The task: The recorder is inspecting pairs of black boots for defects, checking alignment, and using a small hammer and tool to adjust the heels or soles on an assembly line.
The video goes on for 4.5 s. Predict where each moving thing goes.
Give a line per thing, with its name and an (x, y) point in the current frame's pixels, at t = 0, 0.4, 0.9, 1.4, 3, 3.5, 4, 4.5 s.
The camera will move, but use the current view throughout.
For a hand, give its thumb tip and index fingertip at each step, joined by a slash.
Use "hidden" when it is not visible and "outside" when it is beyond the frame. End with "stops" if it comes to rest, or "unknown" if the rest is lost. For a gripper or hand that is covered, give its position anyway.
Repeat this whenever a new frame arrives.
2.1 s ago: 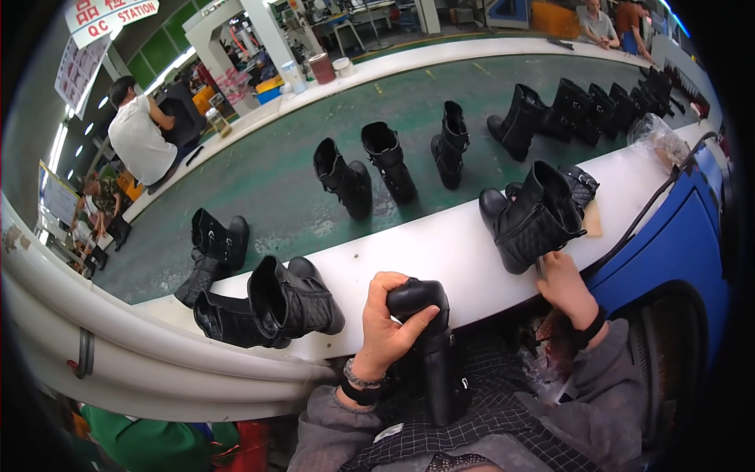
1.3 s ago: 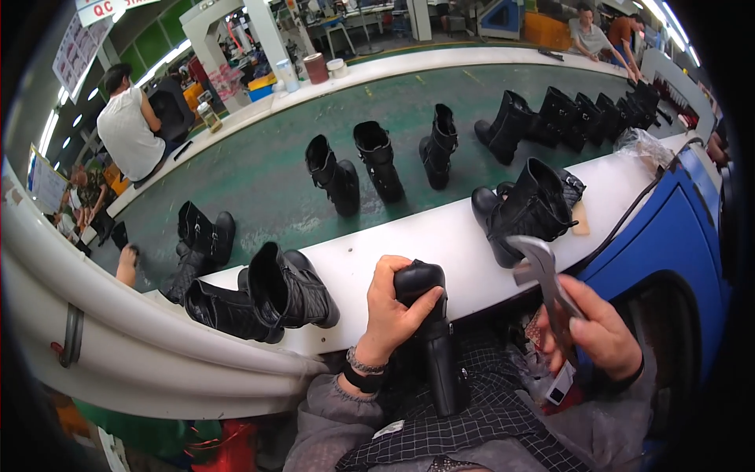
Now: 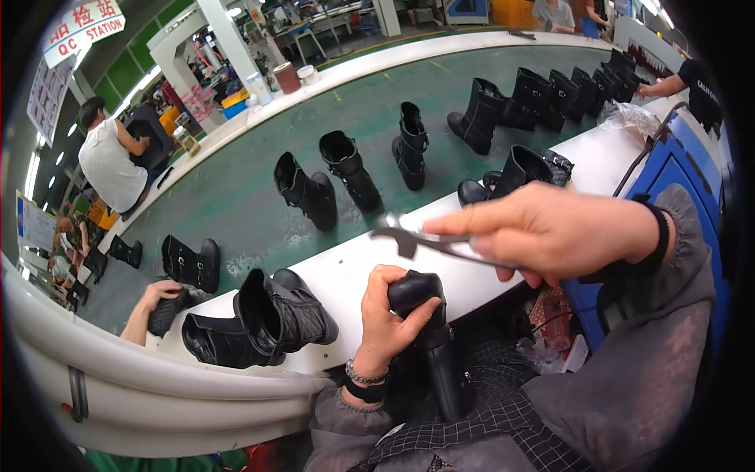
black buckled boot: (432, 333) (435, 330) (433, 335) (436, 336) (430, 333) (432, 257) (369, 279) (308, 287)
black buckled boot: (284, 313) (284, 313) (284, 313) (284, 313) (284, 313) (284, 313) (285, 311) (294, 297)
metal lasting pliers: (434, 243) (437, 188) (442, 257) (464, 203) (449, 260) (461, 263) stops
left hand: (438, 300)/(407, 278) (443, 301)/(411, 277) (440, 304)/(410, 281) (438, 307)/(406, 283) (422, 309)/(390, 284) (369, 258)/(355, 260) (361, 347)/(290, 347) (343, 315)/(290, 305)
right hand: (487, 248)/(438, 229) (505, 213)/(440, 183) (483, 257)/(439, 242) (516, 234)/(469, 196) (484, 281)/(451, 259) (447, 311)/(436, 274) (370, 327)/(375, 279) (323, 353)/(296, 260)

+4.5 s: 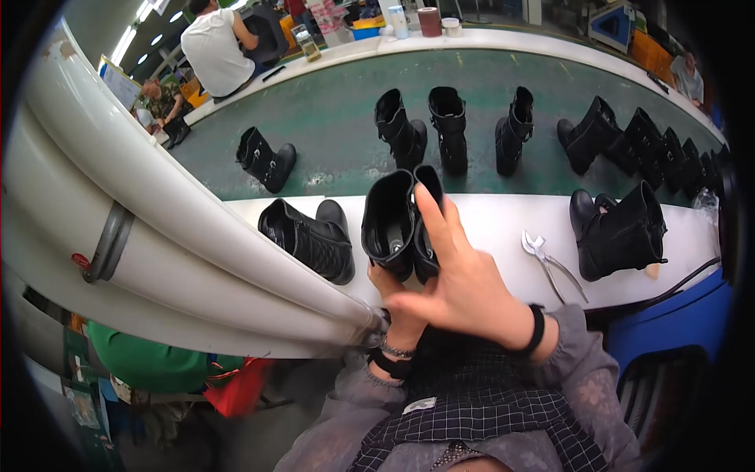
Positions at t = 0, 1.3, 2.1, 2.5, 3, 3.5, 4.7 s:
black buckled boot: (427, 218) (446, 172) (440, 169) (469, 199) (427, 217) (356, 117) (335, 143)
black buckled boot: (390, 224) (393, 179) (396, 173) (424, 199) (401, 204) (313, 119) (301, 166)
left hand: (435, 261)/(383, 230) (390, 242)/(387, 218) (394, 232)/(387, 210) (420, 260)/(405, 231) (412, 263)/(403, 240) (419, 267)/(402, 250) (390, 404)/(393, 401)
right hand: (406, 290)/(428, 186) (490, 201)/(464, 206) (484, 194)/(461, 201) (456, 252)/(482, 194) (407, 236)/(428, 182) (324, 83)/(339, 61) (548, 373)/(548, 366)

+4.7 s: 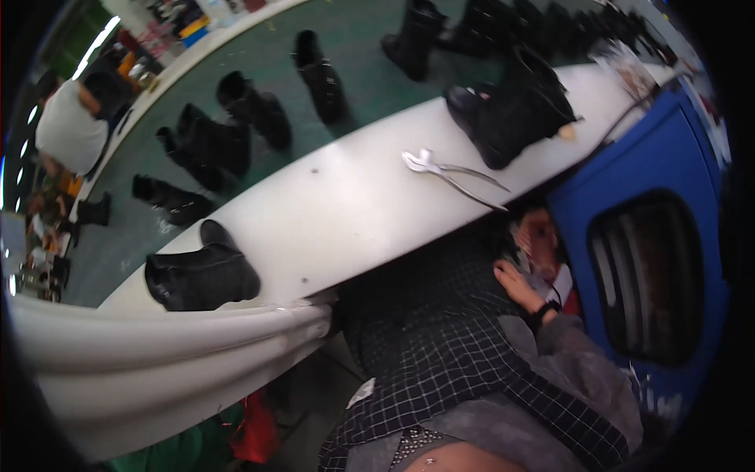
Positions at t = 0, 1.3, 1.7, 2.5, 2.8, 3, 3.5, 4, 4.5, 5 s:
black buckled boot: (255, 110) (255, 110) (255, 110) (255, 110) (241, 121) (246, 129) (307, 208) (298, 202) (305, 206) (345, 204)
black buckled boot: (217, 140) (217, 140) (217, 140) (217, 140) (217, 140) (217, 140) (217, 140) (217, 140) (217, 140) (197, 152)
left hand: (368, 371)/(370, 367) (367, 369)/(370, 364) (372, 377)/(374, 372) (354, 230)/(342, 218) (350, 223)/(328, 211) (348, 223)/(305, 213) (357, 221)/(300, 225) (352, 215)/(303, 223) (356, 222)/(312, 229) (371, 231)/(327, 212)
right hand: (495, 274)/(493, 267) (541, 326)/(542, 325) (577, 312)/(573, 315) (224, 138)/(216, 96) (234, 125)/(235, 112) (229, 118)/(237, 112) (272, 110)/(279, 61) outside (238, 166)/(213, 134) (204, 157)/(196, 140)

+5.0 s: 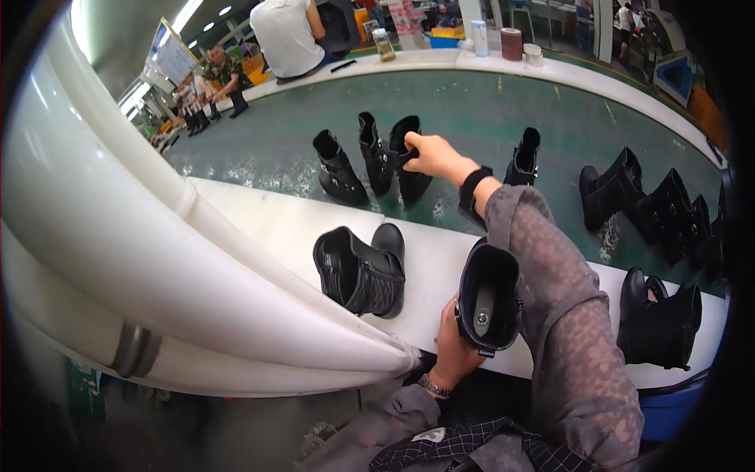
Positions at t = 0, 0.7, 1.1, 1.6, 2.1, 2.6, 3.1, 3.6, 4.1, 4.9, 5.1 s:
black buckled boot: (488, 297) (524, 284) (485, 274) (476, 275) (473, 271) (484, 259) (496, 317) (497, 334) (496, 338) (500, 344) (510, 366)
black buckled boot: (409, 159) (464, 206) (452, 257) (452, 272) stops
black buckled boot: (523, 159) (523, 159) (523, 159) (519, 180) (593, 321) (601, 321) (607, 351) (607, 359) (607, 360) (611, 364) (593, 380)
left hand: (489, 333)/(474, 295) (499, 335)/(494, 294) (498, 329)/(467, 307) (504, 325)/(464, 292) (501, 328)/(466, 303) (517, 315)/(496, 297) (525, 349)/(521, 328) (526, 362)/(526, 338) (525, 367)/(524, 339) (528, 378)/(523, 346) (544, 392)/(545, 364)
right hand: (409, 164)/(412, 146) (460, 161)/(472, 160) (478, 249)/(493, 233) (513, 178)/(517, 169) (589, 360)/(621, 331) (568, 344)/(586, 322) (593, 373)/(610, 344) (597, 383)/(608, 353) (595, 386)/(607, 356) (590, 391)/(600, 366) (561, 399)/(596, 361)

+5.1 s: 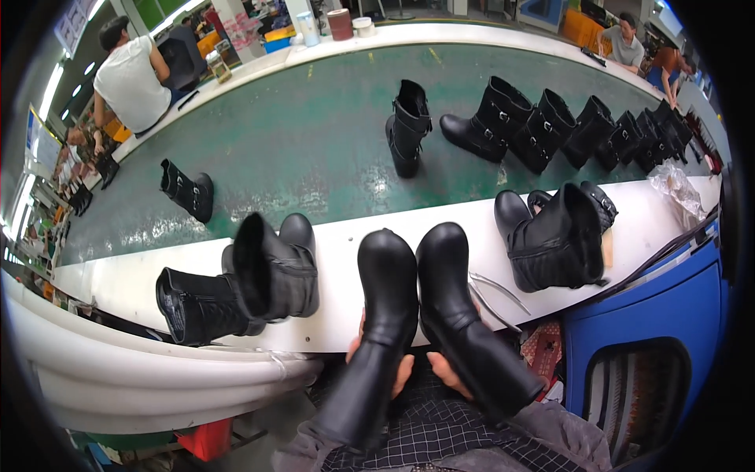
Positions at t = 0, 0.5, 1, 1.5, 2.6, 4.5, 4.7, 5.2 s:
black buckled boot: (377, 336) (365, 338) (389, 349) (406, 353) (382, 203) (416, 283) (435, 313) (296, 117)
black buckled boot: (467, 324) (426, 340) (441, 350) (459, 345) (441, 197) (444, 238) (462, 252) (354, 121)
left hand: (404, 355)/(390, 328) (402, 359)/(390, 339) (406, 359)/(390, 341) (418, 350)/(398, 334) (386, 164)/(355, 163) (397, 265)/(372, 232) (404, 278)/(381, 262) (410, 282)/(395, 273)
right hand: (436, 356)/(457, 306) (417, 360)/(433, 322) (420, 349)/(451, 324) (453, 342)/(458, 309) (407, 165)/(416, 153) (408, 304)/(454, 191) (439, 285)/(455, 212) (315, 79)/(331, 52)

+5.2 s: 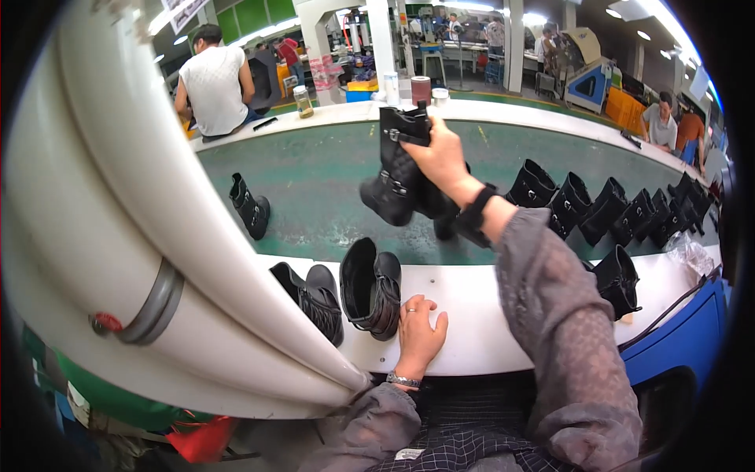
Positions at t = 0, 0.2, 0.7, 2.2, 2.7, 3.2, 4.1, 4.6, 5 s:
black buckled boot: (394, 171) (367, 193) (356, 205) stops
black buckled boot: (370, 288) (370, 288) (370, 288) (370, 288) (405, 314) (461, 325) (473, 315) (478, 318) (487, 318)
black buckled boot: (429, 183) (389, 209) (387, 202) stops
black buckled boot: (448, 221) (448, 221) (448, 221) (519, 311) (523, 309) (528, 318) (533, 321) stops
left hand: (443, 315)/(432, 307) (442, 316)/(433, 308) (443, 318)/(436, 313) (401, 341)/(361, 326) (409, 317)/(391, 304) (439, 343)/(430, 326) (457, 346)/(442, 324) stops
right hand: (404, 145)/(418, 127) (377, 185)/(392, 172) (429, 204)/(442, 170) (520, 323)/(522, 302) (521, 332)/(525, 305) (526, 341)/(528, 314) unknown

